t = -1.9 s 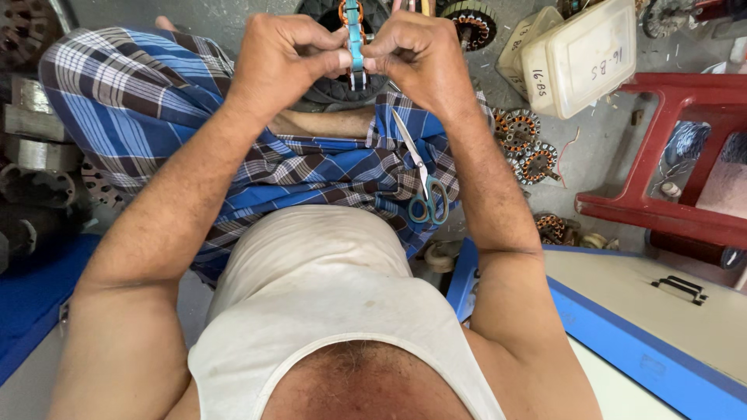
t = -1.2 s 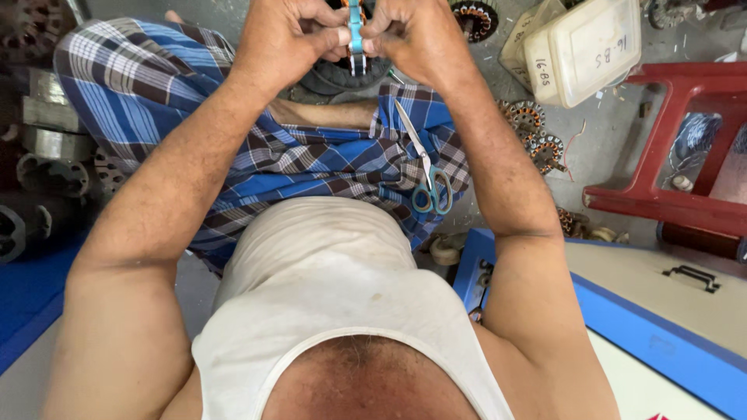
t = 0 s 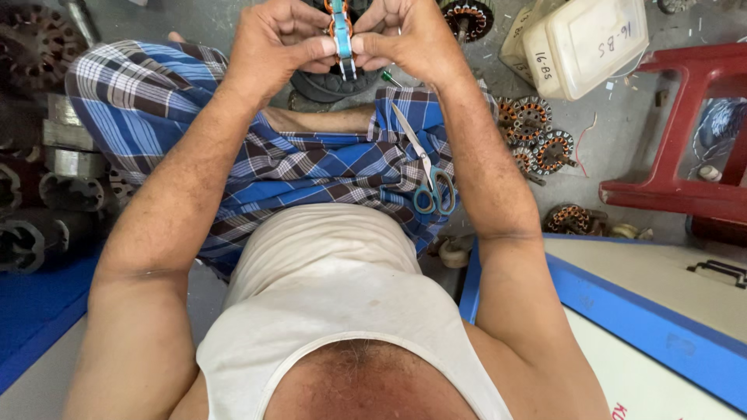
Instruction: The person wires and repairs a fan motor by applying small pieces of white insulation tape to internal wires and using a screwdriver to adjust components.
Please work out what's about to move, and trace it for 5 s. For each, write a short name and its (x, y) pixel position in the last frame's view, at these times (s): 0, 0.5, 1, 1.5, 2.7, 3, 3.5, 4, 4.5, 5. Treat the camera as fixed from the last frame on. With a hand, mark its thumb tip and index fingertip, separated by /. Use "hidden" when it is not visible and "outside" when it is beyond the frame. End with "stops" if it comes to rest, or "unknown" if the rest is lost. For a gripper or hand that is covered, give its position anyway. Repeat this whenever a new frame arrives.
blue fan stator with copper windings and shaft: (342, 29) (342, 21) (342, 20) (341, 13) (348, 14) (349, 18) (347, 24) (342, 23) stops
green-handled screwdriver: (391, 79) (391, 79) (394, 72) (397, 65) (426, 71) (407, 83) (420, 53) (411, 83) (415, 77) (405, 48)
left hand: (333, 40)/(330, 21) (333, 36)/(327, 26) (333, 35)/(328, 23) (345, 77)/outside (344, 50)/outside (343, 52)/outside (341, 54)/outside (338, 55)/outside (335, 56)/outside (352, 78)/(330, 37)
right hand: (354, 39)/(355, 31) (353, 38)/(359, 28) (351, 36)/(357, 28) (390, 55)/(390, 36) (384, 62)/(425, 46) (372, 65)/(407, 56) (374, 50)/(411, 35) (371, 62)/(405, 61) (372, 58)/(404, 52) (365, 34)/(392, 13)

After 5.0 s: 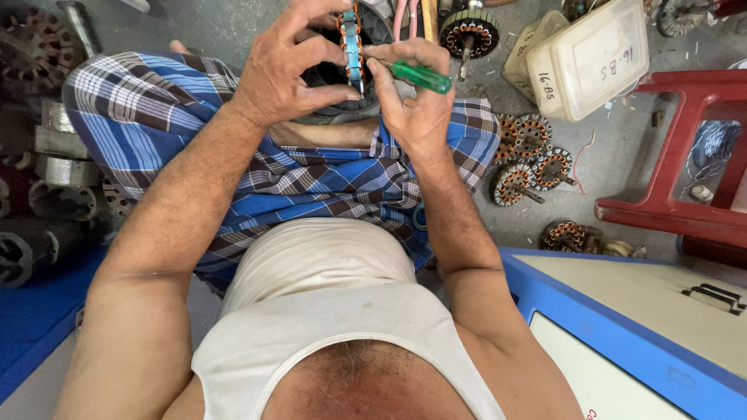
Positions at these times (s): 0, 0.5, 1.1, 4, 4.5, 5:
green-handled screwdriver: (412, 75) (425, 62) (424, 33) (404, 47) (404, 47) hidden
left hand: (359, 101)/(339, 62) (361, 101)/(333, 71) (360, 100)/(337, 69) outside outside outside
right hand: (373, 61)/(401, 44) (376, 55)/(403, 39) (376, 47)/(411, 9) unknown

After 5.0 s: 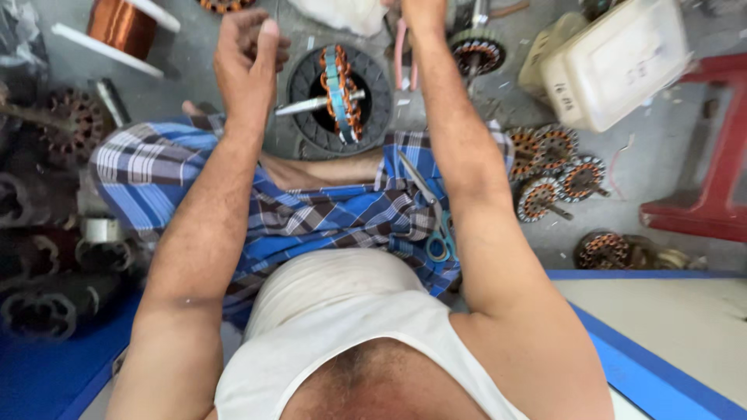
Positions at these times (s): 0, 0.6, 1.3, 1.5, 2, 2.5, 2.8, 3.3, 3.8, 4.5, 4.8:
blue-handled scissors: (433, 210) (433, 210) (435, 207) (435, 207) (419, 214) (414, 209) (413, 208) (422, 213) (417, 214) (414, 218) (445, 209)
small piece of white insulation: hidden (405, 30) (376, 197) (379, 184) (412, 161) (413, 158) (411, 157) (409, 157) (416, 162) (410, 166) (380, 172)
left hand: (270, 23)/(265, 18) (290, 60)/(284, 49) (373, 201)/(380, 187) (377, 186)/(377, 169) (410, 164)/(409, 145) (411, 161)/(410, 144) (411, 161)/(408, 144) (408, 162)/(413, 142) (410, 164)/(409, 151) (403, 168)/(403, 155) (376, 176)/(374, 164)

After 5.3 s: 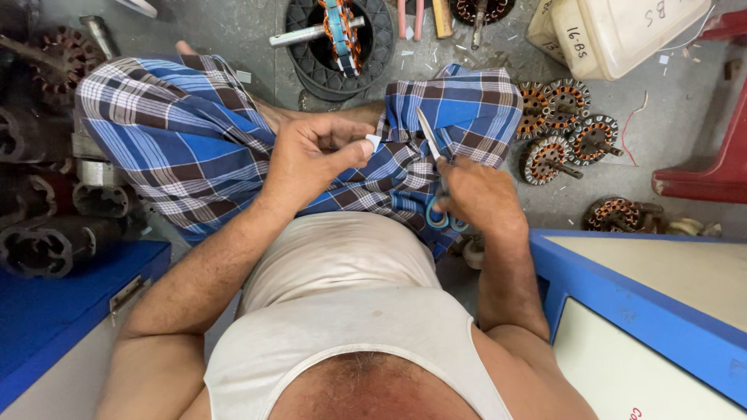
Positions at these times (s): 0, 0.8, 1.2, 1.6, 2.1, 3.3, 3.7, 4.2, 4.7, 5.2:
blue fan stator with copper windings and shaft: (340, 29) (340, 29) (340, 29) (340, 29) (340, 29) (340, 29) (340, 29) (350, 14) stops
blue-handled scissors: (439, 166) (425, 157) stops
small piece of white insulation: (372, 142) (382, 143) (383, 139) (383, 140) (375, 134) (374, 124) (371, 84) (368, 38) (363, 34) (360, 35)
left hand: (367, 146)/(369, 133) (372, 146)/(376, 131) (373, 148)/(373, 127) (373, 148)/(374, 132) (368, 146)/(369, 132) (365, 135)/(367, 121) (351, 101)/(355, 69) (344, 56)/outside (348, 51)/outside (338, 37)/outside
right hand: (430, 206)/(436, 156) (387, 145)/(391, 136) (383, 143)/(392, 131) (382, 139)/(391, 130) (378, 139)/(383, 123) (379, 132)/(382, 118) (374, 93)/(377, 73) (368, 50)/(375, 34) (363, 46)/(370, 37) (363, 50)/(366, 38)

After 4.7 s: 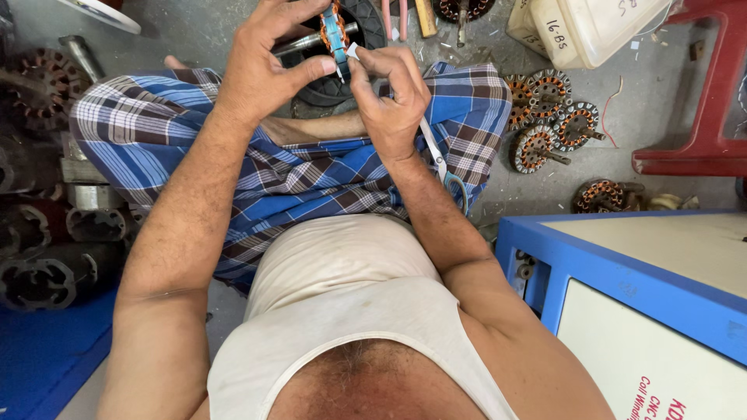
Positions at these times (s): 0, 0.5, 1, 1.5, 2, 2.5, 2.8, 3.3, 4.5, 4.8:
left hand: (338, 68)/(326, 0) (327, 55)/(329, 6) (339, 55)/(340, 6) (344, 58)/(342, 5) (343, 61)/(340, 12) (334, 74)/(322, 39) (331, 68)/(324, 56) (330, 67)/(324, 55) (320, 56)/(311, 30) (304, 41)/(294, 18)
right hand: (353, 62)/(360, 55) (354, 67)/(357, 57) (363, 64)/(364, 52) (364, 64)/(366, 50) (363, 64)/(364, 49) (361, 60)/(361, 48) (355, 65)/(358, 54) (348, 65)/(356, 58) (357, 61)/(360, 54) (366, 53)/(368, 49)

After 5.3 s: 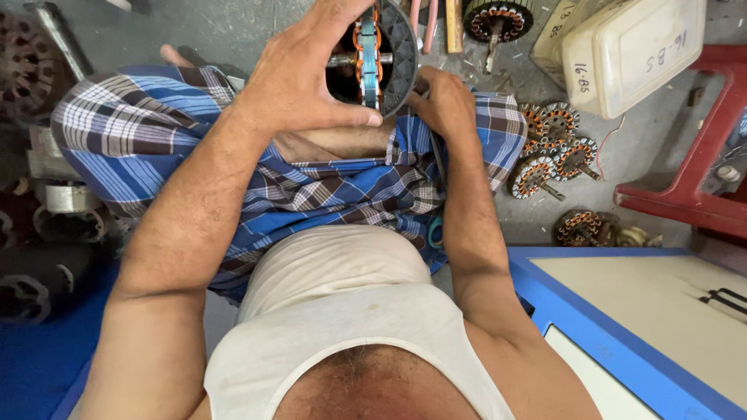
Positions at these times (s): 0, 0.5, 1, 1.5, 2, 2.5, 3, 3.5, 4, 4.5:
green-handled screwdriver: hidden hidden hidden hidden (488, 106) (425, 128) (440, 88) (441, 112) (453, 100) (417, 87)
left hand: (377, 126)/outside (368, 123)/(368, 16) (368, 106)/(370, 28) (360, 97)/(370, 28) (359, 91)/(367, 31) (360, 88)/(367, 30) (357, 89)/(368, 33) (352, 91)/(365, 24) (365, 103)/(345, 30) (366, 110)/(335, 78)
right hand: (406, 96)/(414, 84) (381, 73)/(390, 49) (377, 58)/(386, 30) (401, 61)/(407, 44) (446, 96)/(475, 86) (390, 106)/(421, 104) (393, 88)/(426, 77) (391, 95)/(423, 96) (405, 85)/(439, 78) (381, 73)/(406, 59)

